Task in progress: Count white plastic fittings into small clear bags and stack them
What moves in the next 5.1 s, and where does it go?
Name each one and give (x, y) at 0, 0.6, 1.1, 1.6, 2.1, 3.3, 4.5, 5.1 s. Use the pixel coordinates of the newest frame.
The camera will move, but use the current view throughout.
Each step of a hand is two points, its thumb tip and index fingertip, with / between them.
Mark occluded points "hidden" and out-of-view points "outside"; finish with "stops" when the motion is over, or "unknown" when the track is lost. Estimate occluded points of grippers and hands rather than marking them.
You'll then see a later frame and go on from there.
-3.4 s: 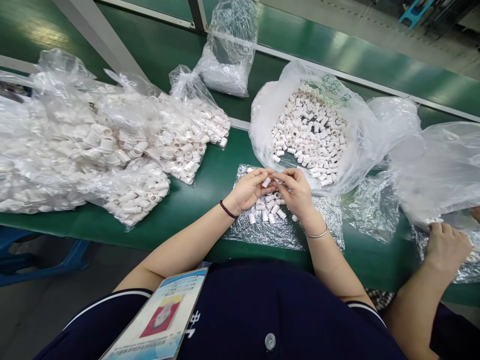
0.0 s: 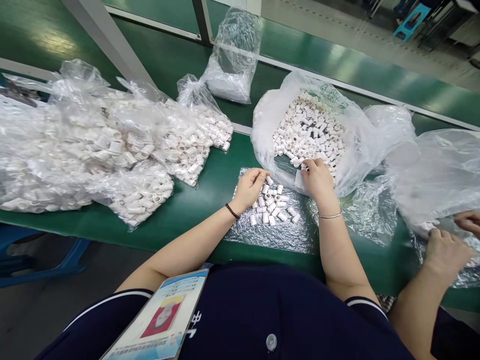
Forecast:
pair of white plastic fittings: (304, 167) (274, 184) (270, 182) (259, 178) hidden hidden hidden hidden
pair of white plastic fittings: hidden hidden hidden (295, 161) (294, 162) (269, 178) hidden hidden
pair of white plastic fittings: hidden hidden hidden hidden hidden hidden (299, 155) (277, 175)
left hand: (265, 173)/(270, 177) (270, 172)/(280, 174) (259, 160)/(275, 172) (255, 161)/(264, 167) (261, 164)/(266, 169) (259, 164)/(273, 169) (263, 171)/(266, 173) (270, 183)/(275, 169)
right hand: (306, 170)/(302, 164) (274, 187)/(281, 179) (271, 188)/(273, 181) (297, 166)/(295, 162) (292, 164)/(292, 160) (274, 180)/(273, 171) (297, 159)/(296, 150) (271, 176)/(273, 172)

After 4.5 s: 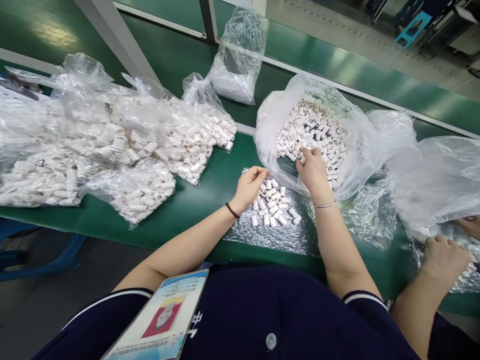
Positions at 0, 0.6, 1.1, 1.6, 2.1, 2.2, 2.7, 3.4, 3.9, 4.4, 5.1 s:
pair of white plastic fittings: (301, 157) (279, 176) (276, 174) (274, 177) (259, 176) (262, 182) hidden hidden hidden hidden hidden
pair of white plastic fittings: hidden hidden (291, 160) (291, 160) (291, 160) (291, 160) (286, 161) (271, 176) (272, 172) (266, 176) hidden
left hand: (265, 172)/(268, 175) (273, 185)/(277, 171) (263, 169)/(271, 170) (261, 168)/(275, 171) (258, 163)/(265, 168) (263, 165)/(267, 170) (265, 168)/(270, 174) (267, 170)/(271, 171) (263, 170)/(268, 169) (262, 169)/(268, 167) (270, 170)/(276, 174)
right hand: (299, 161)/(299, 152) (273, 178)/(276, 173) (281, 175)/(277, 169) (282, 179)/(275, 173) (297, 172)/(293, 163) (298, 170)/(296, 161) (284, 162)/(284, 160) (271, 178)/(266, 174) (276, 169)/(276, 166) (272, 176)/(270, 171) (294, 162)/(293, 155)

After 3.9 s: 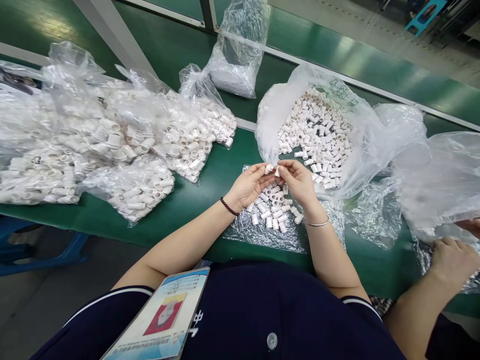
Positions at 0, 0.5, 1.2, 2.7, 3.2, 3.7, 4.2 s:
pair of white plastic fittings: hidden hidden (298, 155) (277, 178) (284, 179) (303, 209) hidden
left hand: (265, 167)/(269, 166) (263, 166)/(269, 164) (271, 168)/(277, 172) (278, 184)/(278, 173) (279, 187)/(279, 174) (274, 179)/(277, 175) (274, 179)/(278, 176)
right hand: (278, 166)/(277, 163) (274, 173)/(271, 169) (296, 159)/(296, 152) (281, 176)/(277, 172) (284, 182)/(283, 174) (306, 195)/(304, 190) (306, 173)/(302, 165)

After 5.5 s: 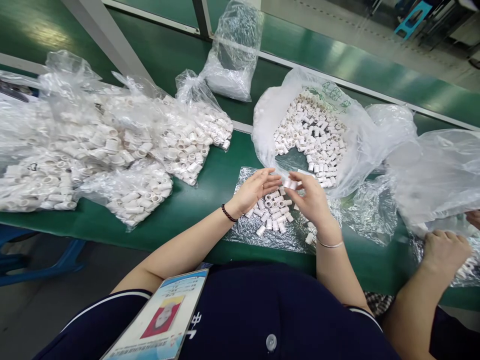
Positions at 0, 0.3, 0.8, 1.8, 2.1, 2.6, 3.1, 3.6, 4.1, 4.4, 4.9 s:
pair of white plastic fittings: (289, 183) (301, 206) (306, 208) hidden hidden hidden hidden hidden hidden hidden hidden
pair of white plastic fittings: hidden hidden (323, 180) (280, 184) (276, 187) (279, 191) (308, 202) (305, 207) hidden hidden hidden
pair of white plastic fittings: hidden hidden hidden hidden hidden hidden hidden (316, 168) (311, 166) (282, 180) (278, 190)
left hand: (268, 168)/(277, 170) (269, 172)/(273, 169) (269, 173)/(272, 170) (277, 178)/(282, 176) (274, 174)/(282, 178) (275, 174)/(284, 180) (274, 175)/(276, 175) (274, 175)/(275, 175) (274, 177)/(276, 177) (276, 176)/(282, 172) (278, 181)/(282, 178)
right hand: (288, 189)/(287, 175) (301, 210)/(297, 202) (318, 181)/(323, 177) (279, 190)/(276, 177) (278, 191)/(275, 179) (277, 195)/(274, 184) (305, 205)/(303, 198) (315, 172)/(319, 163) (313, 169)/(311, 162) (284, 185)/(279, 173) (278, 193)/(274, 183)

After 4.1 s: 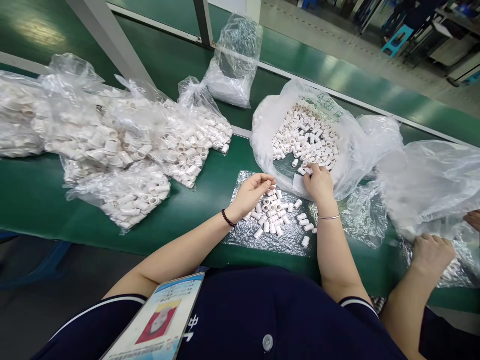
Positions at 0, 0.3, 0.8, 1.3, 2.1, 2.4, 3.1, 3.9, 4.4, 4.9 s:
pair of white plastic fittings: (306, 171) (279, 185) (275, 193) (270, 198) (299, 207) (302, 207) hidden hidden hidden hidden
pair of white plastic fittings: hidden hidden (306, 178) (306, 178) (306, 178) (306, 178) (279, 194) (279, 197) (295, 203) (294, 208)
left hand: (272, 181)/(274, 181) (274, 181)/(279, 177) (276, 185)/(279, 182) (273, 178)/(279, 183) (274, 180)/(275, 180) (273, 182)/(276, 181) (277, 184)/(283, 185) (277, 184)/(284, 188) (270, 176)/(273, 177) (270, 178)/(272, 180)
right hand: (308, 174)/(307, 167) (281, 188)/(277, 178) (275, 197)/(272, 187) (272, 202)/(267, 189) (294, 212)/(294, 203) (303, 184)/(305, 180) (278, 200)/(275, 187) (278, 201)/(273, 190) (294, 205)/(288, 196) (292, 191)/(289, 186)

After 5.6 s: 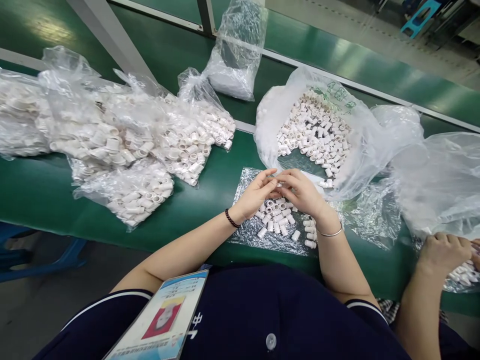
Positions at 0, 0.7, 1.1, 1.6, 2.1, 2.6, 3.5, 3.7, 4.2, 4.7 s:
pair of white plastic fittings: (279, 184) (283, 188) (283, 190) (284, 192) (303, 216) (307, 218) hidden hidden hidden hidden
pair of white plastic fittings: hidden hidden hidden hidden hidden (329, 169) (279, 193) (278, 193) (277, 197) (310, 200)
left hand: (278, 180)/(278, 172) (283, 186)/(281, 179) (285, 193)/(279, 183) (283, 185)/(281, 181) (279, 181)/(280, 178) (280, 183)/(281, 180) (281, 180)/(290, 188) (278, 178)/(289, 187) (277, 175)/(289, 187) (279, 178)/(286, 178)
right hand: (280, 186)/(271, 180) (283, 193)/(282, 186) (282, 196)/(282, 185) (279, 197)/(280, 187) (301, 218)/(297, 214) (324, 172)/(327, 162) (286, 198)/(279, 194) (284, 201)/(277, 195) (277, 203)/(274, 189) (306, 204)/(305, 195)

